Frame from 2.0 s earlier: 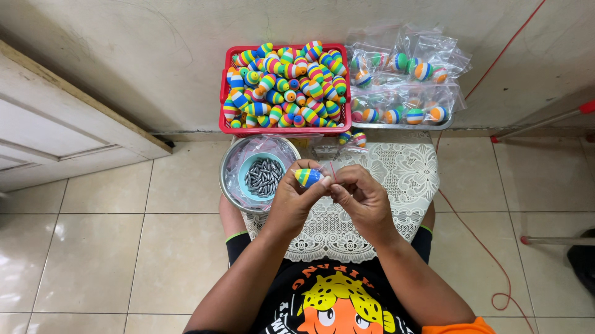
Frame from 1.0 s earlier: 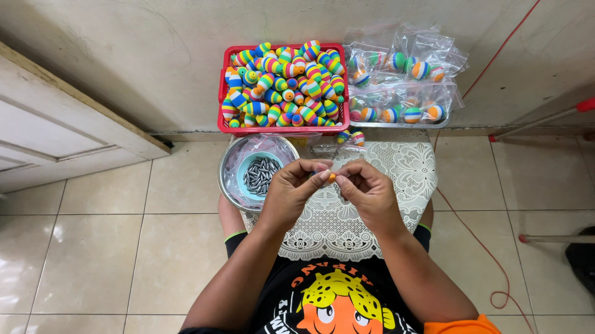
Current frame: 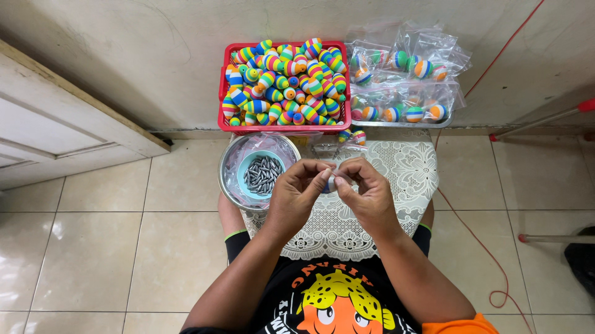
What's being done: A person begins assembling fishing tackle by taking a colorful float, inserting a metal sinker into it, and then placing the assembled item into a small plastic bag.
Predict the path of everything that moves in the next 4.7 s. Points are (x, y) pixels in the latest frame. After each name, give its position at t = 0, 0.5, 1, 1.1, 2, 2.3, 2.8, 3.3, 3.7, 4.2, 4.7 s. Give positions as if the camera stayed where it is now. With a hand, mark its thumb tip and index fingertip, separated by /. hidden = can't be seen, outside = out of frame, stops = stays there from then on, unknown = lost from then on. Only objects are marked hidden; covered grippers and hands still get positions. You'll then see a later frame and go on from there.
striped float in a small plastic bag: (328, 184) (326, 185) (319, 187) (319, 187) (319, 178) (327, 194) (383, 159) (377, 138) (374, 135) stops
left hand: (331, 173)/(332, 169) (334, 176)/(332, 176) (331, 175)/(331, 178) (330, 175)/(330, 177) (313, 166)/(315, 170) (335, 191)/(336, 195) (338, 206)/(337, 195) (343, 218)/(342, 210) (344, 219)/(344, 210) (292, 190)/(292, 185) (299, 181)/(287, 178)
right hand: (334, 179)/(335, 177) (333, 181)/(333, 178) (332, 181)/(334, 182) (332, 181)/(334, 182) (335, 183)/(337, 186) (333, 204)/(337, 199) (391, 169)/(392, 169) (376, 154)/(374, 150) (370, 149)/(369, 142) (376, 158)/(373, 152) (321, 179)/(319, 173)

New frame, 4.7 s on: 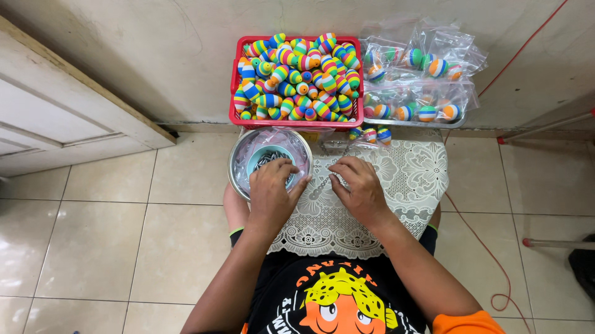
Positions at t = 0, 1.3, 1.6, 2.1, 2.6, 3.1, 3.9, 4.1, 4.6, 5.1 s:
small clear zip bag: hidden (327, 175) (327, 181) (326, 185) (322, 160) (327, 161) (338, 186) (337, 183) stops
left hand: (309, 177)/(297, 174) (318, 165)/(321, 163) (314, 161)/(318, 166) (316, 164)/(316, 163) (310, 161)/(309, 168) (307, 166)/(302, 159) (353, 197)/(352, 170) stops
right hand: (331, 176)/(329, 170) (337, 169)/(335, 164) (337, 173)/(334, 169) (336, 175)/(333, 176) (334, 176)/(333, 170) (347, 169)/(340, 173) (355, 172)/(353, 192) (364, 180)/(362, 168) (342, 190)/(341, 181) (339, 190)/(338, 186)

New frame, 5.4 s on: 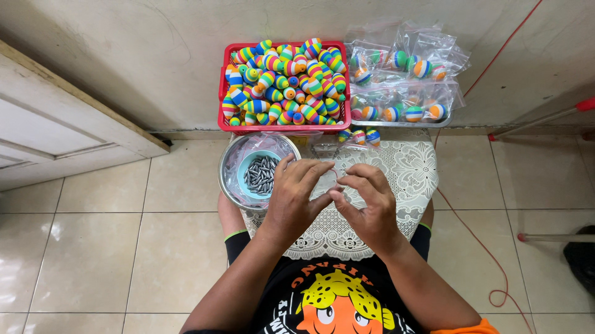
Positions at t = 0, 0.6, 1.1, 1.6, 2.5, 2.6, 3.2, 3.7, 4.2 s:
small clear zip bag: (327, 180) (327, 187) (333, 192) (338, 195) (331, 190) (330, 190) (326, 188) (308, 189) (287, 191)
left hand: (337, 192)/(335, 164) (338, 196)/(339, 167) (345, 196)/(347, 167) (350, 204)/(351, 178) (343, 199)/(343, 175) (343, 197)/(344, 175) (336, 193)/(337, 172) (323, 194)/(316, 172) (300, 197)/(291, 176)
right hand: (334, 190)/(339, 180) (334, 192)/(329, 190) (336, 192)/(335, 189) (337, 200)/(340, 197) (336, 198)/(333, 190) (336, 201)/(332, 191) (331, 203)/(328, 190) (360, 162)/(351, 160) (281, 99)/(272, 80)

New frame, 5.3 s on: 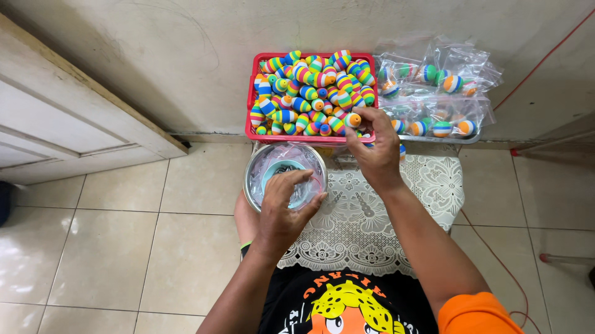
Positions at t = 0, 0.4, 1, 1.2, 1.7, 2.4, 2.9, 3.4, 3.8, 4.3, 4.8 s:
small clear zip bag: (305, 188) (342, 175) (362, 185) (361, 185) (359, 189) (356, 188) (353, 193) (360, 199) (357, 196) (358, 203) (356, 207)
rainbow striped float with orange tip: (352, 120) (379, 166) (372, 181) (367, 182) (359, 187) (346, 188) (344, 195) (355, 205) (354, 202) (356, 206) (352, 209)
left hand: (324, 195)/(311, 172) (356, 183)/(346, 154) (374, 192)/(375, 164) (372, 192)/(375, 163) (373, 200)/(351, 151) (363, 195)/(355, 178) (353, 193)/(350, 185) (363, 195)/(358, 195) (356, 190)/(352, 179) (362, 193)/(364, 190) (367, 201)/(366, 197)
right hand: (347, 129)/(356, 109) (382, 176)/(389, 159) (382, 187)/(380, 173) (381, 188)/(376, 176) (379, 186)/(376, 184) (373, 197)/(365, 197) (372, 200)/(366, 207) (372, 205)/(377, 192) (366, 195)/(364, 195) (365, 199)/(364, 193) (361, 203)/(361, 202)

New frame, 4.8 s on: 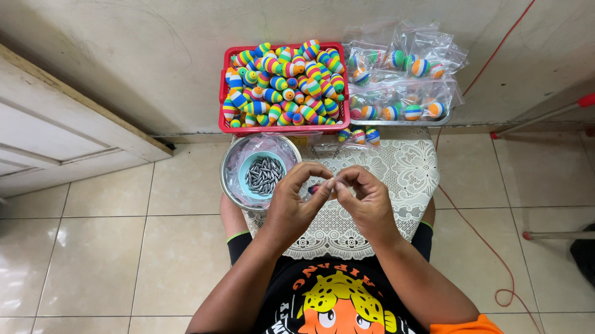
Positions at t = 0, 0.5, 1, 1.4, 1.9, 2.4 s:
rainbow striped float with orange tip: (321, 190) (321, 195) (326, 202) (325, 202) (316, 198) (315, 194)
left hand: (333, 181)/(332, 177) (331, 182)/(330, 183) (331, 185)/(329, 188) (326, 187)/(325, 190) (317, 182)/(316, 186) (311, 180)/(312, 184)
right hand: (330, 185)/(330, 183) (333, 187)/(332, 188) (335, 191)/(335, 193) (330, 195)/(332, 198) (330, 199)/(332, 203) (333, 203)/(335, 207)

